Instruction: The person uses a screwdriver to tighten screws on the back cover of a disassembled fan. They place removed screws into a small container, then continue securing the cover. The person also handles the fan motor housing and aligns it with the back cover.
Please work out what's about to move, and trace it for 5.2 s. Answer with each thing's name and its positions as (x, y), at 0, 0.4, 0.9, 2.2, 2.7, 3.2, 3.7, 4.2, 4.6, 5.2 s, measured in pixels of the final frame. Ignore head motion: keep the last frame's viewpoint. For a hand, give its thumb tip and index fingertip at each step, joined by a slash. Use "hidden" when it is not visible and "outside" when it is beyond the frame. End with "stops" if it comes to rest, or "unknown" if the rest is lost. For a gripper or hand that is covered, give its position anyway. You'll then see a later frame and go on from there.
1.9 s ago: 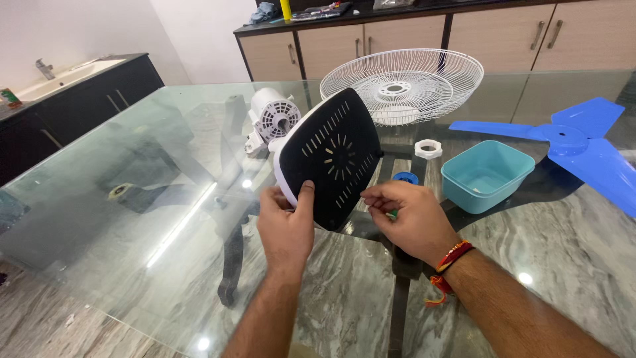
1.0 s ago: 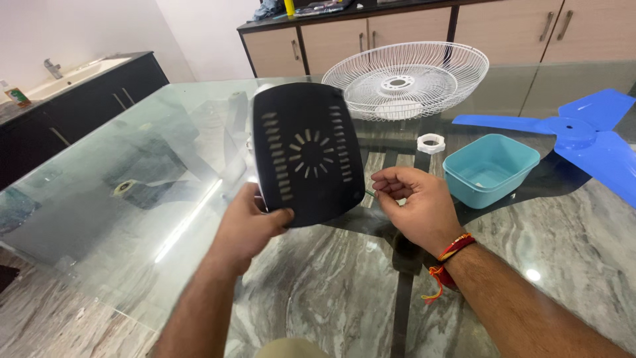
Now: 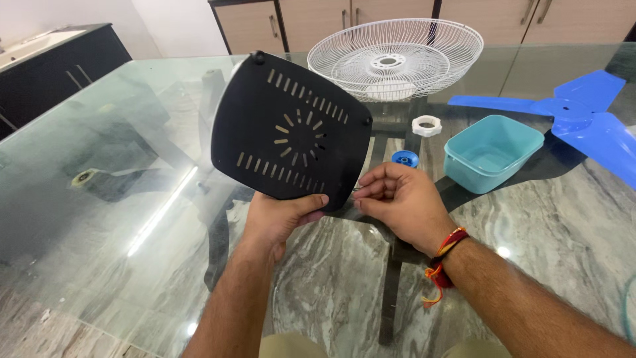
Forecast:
fan body with black vented base cover: (299, 137) (289, 129) (283, 128) (279, 128) (275, 126) (268, 123) (267, 125) (269, 125) (269, 125) (274, 125)
green-handled screwdriver: (381, 189) (381, 189) (381, 189) (381, 189) (374, 190) (379, 184) (370, 189) (373, 185) (369, 186) (363, 179)
small silver screw: (356, 190) (346, 192) (344, 183) (344, 177) (342, 178) (336, 172) stops
left hand: (324, 198)/(313, 181) (322, 185)/(323, 173) (335, 184)/(323, 168) (335, 177)/(321, 161) (333, 177)/(316, 160) (326, 171)/(304, 159) (326, 172)/(302, 156) (327, 173)/(302, 158) (327, 173)/(304, 159) (327, 175)/(305, 163)
right hand: (360, 203)/(361, 187) (353, 193)/(356, 177) (352, 186)/(353, 166) (353, 184)/(358, 141) (371, 197)/(369, 186) (369, 188)/(364, 174) (361, 191)/(357, 184) (363, 188)/(365, 184) (360, 190)/(364, 190) (355, 187)/(360, 183)

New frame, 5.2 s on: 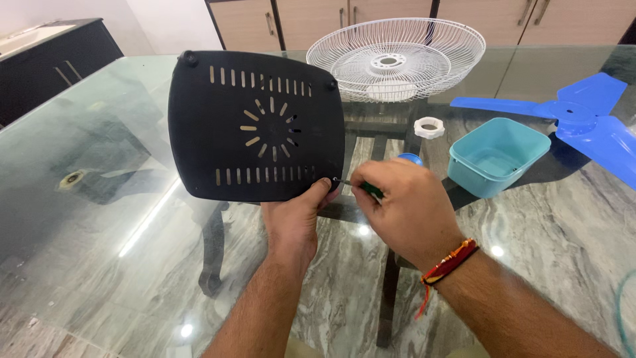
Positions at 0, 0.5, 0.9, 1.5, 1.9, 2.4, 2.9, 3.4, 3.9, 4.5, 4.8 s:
green-handled screwdriver: (366, 187) (369, 180) (371, 180) (368, 178) (377, 179) (370, 176) (373, 179) (385, 172) (374, 186) stops
left hand: (325, 181)/(302, 168) (326, 180)/(300, 163) (320, 181)/(294, 166) (324, 178)/(300, 162) (326, 178)/(305, 162) (323, 179)/(289, 166) (327, 181)/(301, 165) (327, 180)/(295, 161) (328, 181)/(296, 167) stops
right hand: (355, 194)/(361, 189) (368, 189)/(361, 177) (364, 186)/(364, 176) (362, 184)/(371, 176) (356, 167)/(383, 194) (369, 184)/(372, 178) (358, 171)/(376, 193) (377, 170)/(374, 162) (371, 192)/(364, 180) stops

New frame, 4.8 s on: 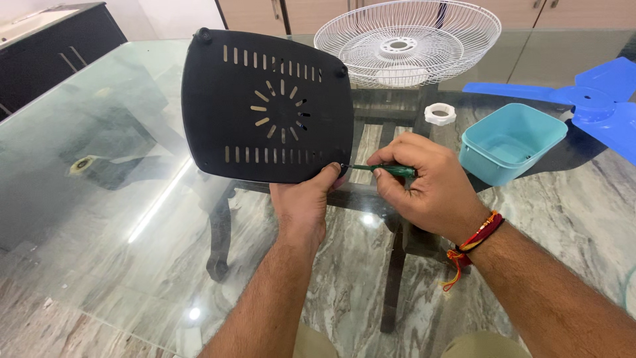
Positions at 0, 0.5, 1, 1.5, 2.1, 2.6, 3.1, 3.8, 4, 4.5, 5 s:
fan body with black vented base cover: (280, 111) (281, 113) (288, 115) (286, 117) (289, 114) (296, 116) (290, 113) (290, 115) (295, 115) (301, 116) (300, 117)
green-handled screwdriver: (382, 168) (383, 170) (345, 173) (329, 169) (340, 173) (343, 176) (348, 180) (354, 190) (362, 186) (352, 183) (350, 185)
small silver screw: (343, 165) (344, 168) (341, 173) (331, 172) (336, 172) (335, 175) (338, 175) (340, 176) stops
right hand: (380, 176)/(375, 166) (376, 174)/(370, 163) (362, 186)/(372, 184) (356, 172)/(361, 171) (365, 182)/(383, 183) (361, 180)/(365, 189) (370, 184)/(379, 188) (365, 183)/(366, 186) (368, 182)/(370, 180) (361, 180)/(371, 181) (361, 181)/(371, 188)

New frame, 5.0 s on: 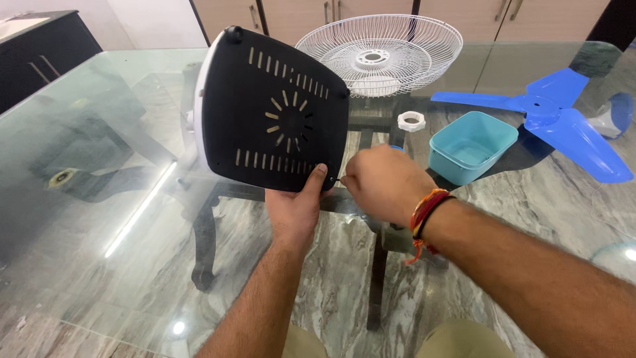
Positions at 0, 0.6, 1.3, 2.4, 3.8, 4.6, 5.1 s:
fan body with black vented base cover: (289, 121) (281, 116) (299, 108) (288, 103) stops
green-handled screwdriver: (340, 180) (389, 167) (369, 177) stops
teal plastic container: (472, 147) (472, 147) (472, 147) (419, 141) (448, 191) (436, 180) (438, 179)
small silver screw: (331, 179) hidden hidden (290, 177) stops
left hand: (322, 168)/(304, 159) (329, 168)/(299, 153) (308, 165)/(293, 176) (393, 195)/(342, 118) (437, 248)/(448, 144) (432, 231)/(444, 159) (430, 234)/(448, 157)
right hand: (349, 181)/(358, 187) (387, 162)/(378, 173) (394, 182)/(396, 168) (433, 178)/(422, 168) (444, 191)/(438, 174) (466, 206)/(440, 191) (450, 215)/(449, 206)

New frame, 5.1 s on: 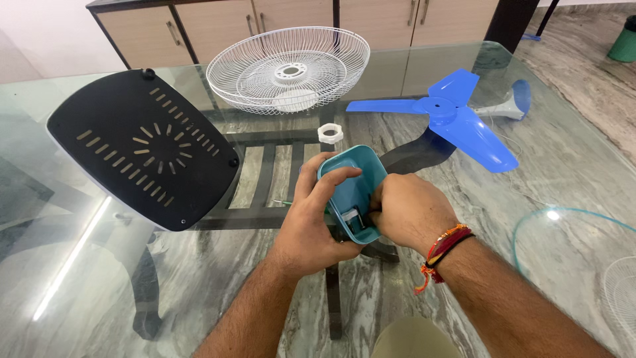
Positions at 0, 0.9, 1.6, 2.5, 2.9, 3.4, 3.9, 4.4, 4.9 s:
fan body with black vented base cover: (163, 148) (163, 148) (163, 148) (163, 148) (163, 148) (163, 148) (163, 148) (163, 148) (199, 153)
teal plastic container: (354, 194) (353, 194) (356, 194) (361, 191) (358, 190) (369, 181) (376, 164) stops
small silver screw: (184, 222) (184, 222) (184, 222) (184, 222) (184, 222) (184, 222) (184, 222) (184, 222) (258, 170)
small silver screw: hidden hidden hidden hidden hidden (417, 157) (383, 184) (347, 207) (344, 216)
left hand: (358, 247)/(359, 172) (351, 247)/(355, 178) (355, 245)/(355, 177) (364, 246)/(363, 177) (368, 245)/(361, 176) (385, 227)/(349, 151) (368, 224)/(323, 143) (109, 127)/(36, 71) (167, 203)/(146, 181)
right hand: (377, 223)/(376, 214) (393, 223)/(381, 216) (390, 219)/(365, 213) (378, 228)/(376, 218) (373, 227)/(378, 217) (429, 160)/(425, 159) (381, 187)/(388, 189) (350, 215)/(355, 215) (348, 222)/(349, 223)

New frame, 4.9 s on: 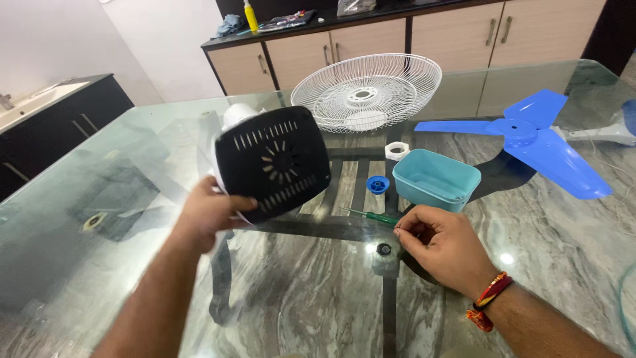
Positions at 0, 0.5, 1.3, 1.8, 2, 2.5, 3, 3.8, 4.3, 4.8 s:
fan body with black vented base cover: (281, 161) (293, 168) (266, 151) (267, 152) (270, 150) (269, 153) (270, 155) (272, 154) (262, 156) (274, 157)
green-handled screwdriver: (378, 217) (378, 217) (378, 217) (378, 217) (378, 217) (378, 217) (378, 217) (378, 217) (359, 221) (321, 222)
small silver screw: (327, 177) (330, 167) (309, 124) (308, 126) (307, 130) (299, 134) (297, 137) (301, 138) (298, 137) (305, 146)
small silver screw: (396, 229) (327, 227) (299, 215) (298, 216) (295, 217) (295, 218) (296, 217) (295, 217) (284, 216) (290, 217)
left hand: (249, 201)/(234, 182) (278, 210)/(278, 209) (270, 202)/(275, 196) (273, 203)/(276, 197) (276, 204)/(278, 198) (279, 204)/(279, 202) (280, 207)/(279, 202) (278, 207)/(278, 202) (264, 202)/(262, 195) (276, 206)/(270, 194)
right hand: (400, 234)/(401, 235) (328, 227)/(329, 227) (305, 216)/(307, 181) (301, 219)/(302, 180) (297, 218)/(295, 176) (300, 219)/(316, 160) (302, 217)/(316, 157) (308, 220)/(304, 175) (355, 228)/(349, 215) (311, 225)/(310, 215)

